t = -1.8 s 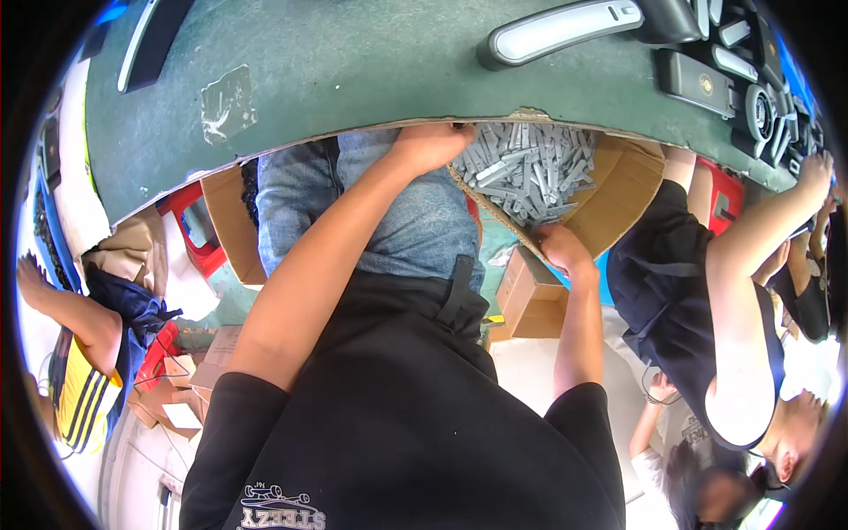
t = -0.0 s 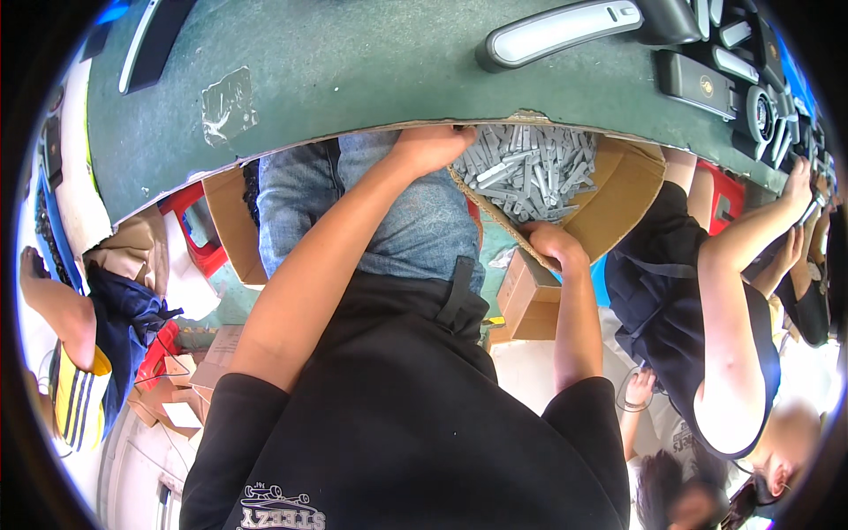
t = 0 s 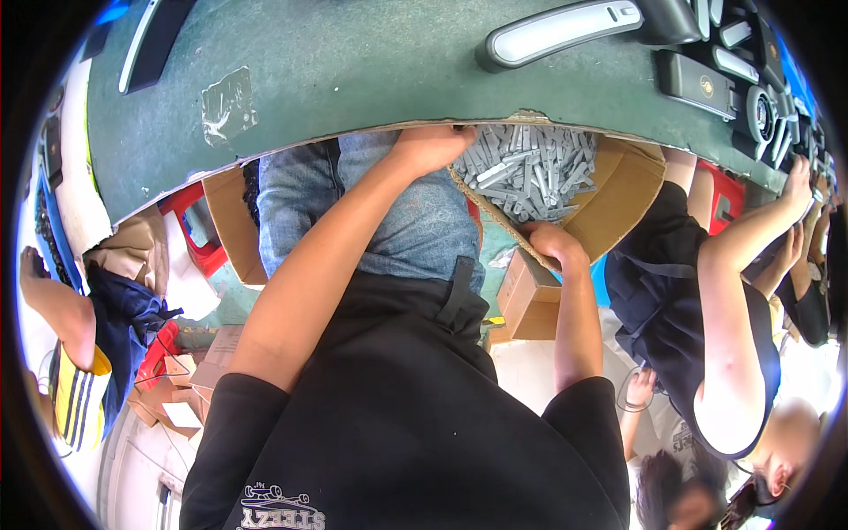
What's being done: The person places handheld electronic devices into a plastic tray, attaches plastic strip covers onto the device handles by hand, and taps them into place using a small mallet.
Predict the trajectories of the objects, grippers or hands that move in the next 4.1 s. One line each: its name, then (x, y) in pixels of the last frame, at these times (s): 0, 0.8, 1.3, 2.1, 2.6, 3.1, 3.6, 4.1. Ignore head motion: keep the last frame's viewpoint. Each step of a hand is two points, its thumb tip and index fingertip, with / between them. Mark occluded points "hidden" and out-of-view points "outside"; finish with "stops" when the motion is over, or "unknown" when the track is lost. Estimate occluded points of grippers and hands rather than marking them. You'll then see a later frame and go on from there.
right hand: (533, 241)/(516, 232) (532, 239)/(516, 231) (521, 212)/(514, 207) (579, 162)/(588, 150) (571, 191)/(569, 183) (556, 194)/(555, 184) (559, 194)/(554, 186) (531, 155)/(541, 158)

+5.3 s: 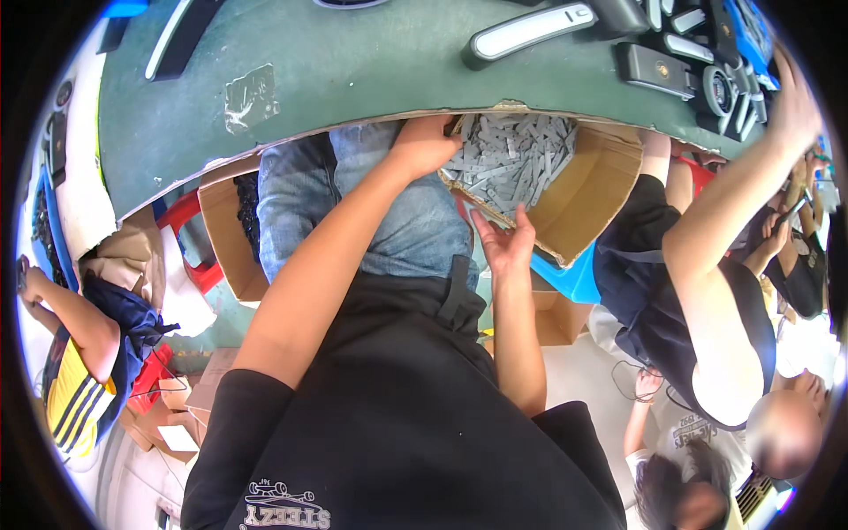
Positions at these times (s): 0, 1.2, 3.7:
cardboard box of grey strips: (546, 179) (586, 139) (582, 144)
left hand: (456, 139)/(458, 114) (581, 119)/(640, 131) (623, 134)/(665, 173)
right hand: (522, 201)/(500, 209) (545, 152)/(537, 137) (581, 146)/(578, 135)

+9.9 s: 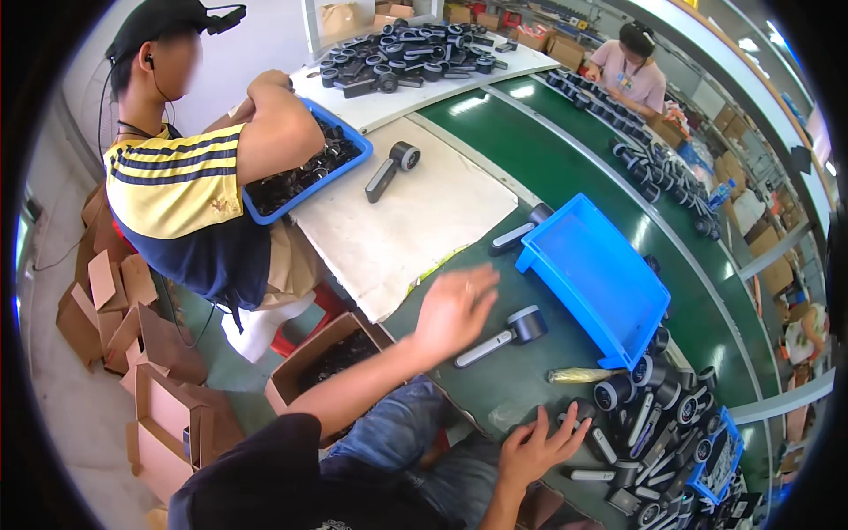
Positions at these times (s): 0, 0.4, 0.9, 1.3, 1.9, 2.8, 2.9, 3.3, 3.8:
black and silver handheld fan: (517, 232) (498, 219) (480, 220) (421, 175) (425, 182) stops
black and silver handheld fan: hidden hidden hidden hidden (632, 266) (627, 181) (623, 182) (587, 225) (575, 253)
left hand: (494, 303)/(497, 279) (472, 222)/(483, 223) (453, 231)/(458, 225) (411, 197)/(411, 176) (624, 247)/(632, 232) (614, 172)/(632, 198) (605, 167)/(627, 196) (579, 229)/(572, 213) (559, 285)/(538, 260)
right hand: (539, 430)/(545, 414) (533, 428)/(539, 413) (534, 429)/(539, 414) (525, 425)/(535, 409) (508, 428)/(527, 411) (514, 424)/(526, 410) (514, 424)/(526, 410) (519, 422)/(531, 410) (524, 422)/(534, 409)

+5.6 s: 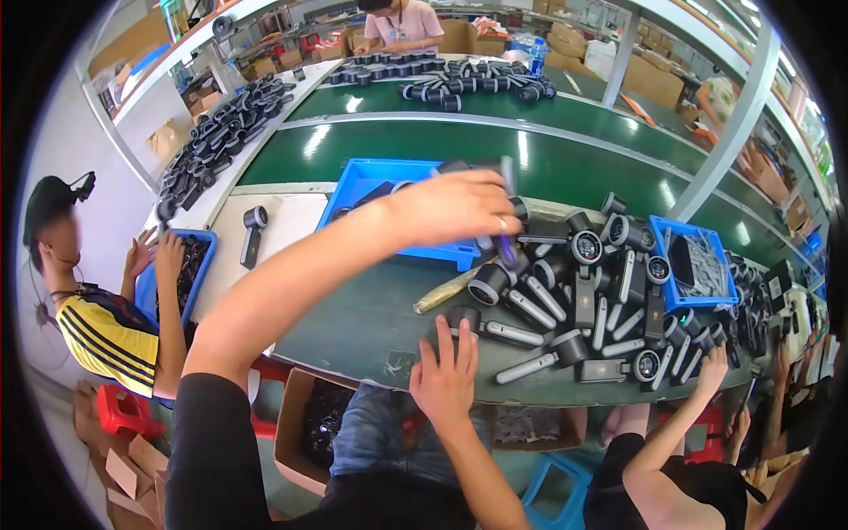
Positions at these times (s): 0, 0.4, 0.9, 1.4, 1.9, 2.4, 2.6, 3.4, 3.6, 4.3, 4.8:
bunch of fans with purple and silver handles: (493, 212) (425, 190) (403, 202) (403, 202) (403, 202) (403, 202) (403, 202) hidden hidden hidden hidden
bunch of black and silver fans: (510, 302) (510, 302) (510, 302) (510, 302) (504, 302) (524, 288) (474, 209) (383, 198) stops
black and silver handheld fan: (541, 360) (541, 360) (541, 360) (541, 360) (541, 360) (541, 360) (541, 360) (541, 360) (541, 360) (541, 360) (508, 339)
left hand: (497, 236)/(513, 231) (418, 221)/(428, 222) (393, 243)/(395, 231) (469, 352)/(470, 302) (377, 276)/(350, 230) (371, 252)/(360, 233) (367, 254)/(355, 236) (368, 256)/(357, 236) (368, 258)/(358, 238) (357, 252)/(353, 234) (355, 253)/(353, 233)
right hand: (422, 365)/(424, 344) (424, 364)/(424, 346) (428, 364)/(426, 343) (521, 366)/(536, 312) (511, 339)/(534, 290) (540, 325)/(560, 289) (476, 225)/(499, 219) (405, 211)/(435, 202) (416, 216)/(433, 200) (507, 377)/(529, 365) (507, 367)/(533, 346)

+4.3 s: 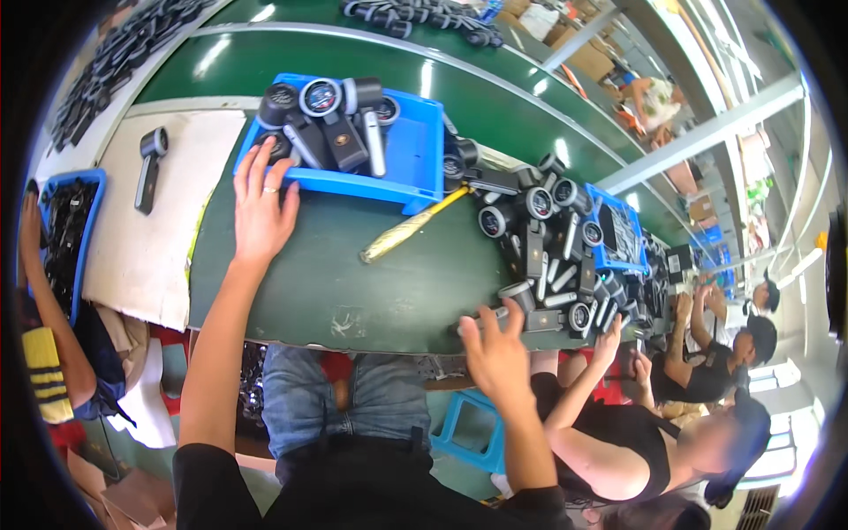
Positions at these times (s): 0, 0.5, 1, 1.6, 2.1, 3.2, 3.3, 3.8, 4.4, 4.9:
black and silver handheld fan: (496, 311) (457, 286) (514, 224) (405, 112) (400, 130) stops
bunch of black and silver fans: hidden hidden hidden hidden (484, 246) (484, 246) (484, 246) (477, 247) (479, 246) (466, 242)
right hand: (464, 326)/(482, 313) (456, 314)/(482, 294) (507, 242)/(522, 242) (405, 120)/(401, 133) (532, 186)/(559, 171) (486, 268)/(504, 266) (470, 271)/(496, 269) (454, 282)/(500, 266) (485, 254)/(506, 255) (451, 278)/(491, 265)

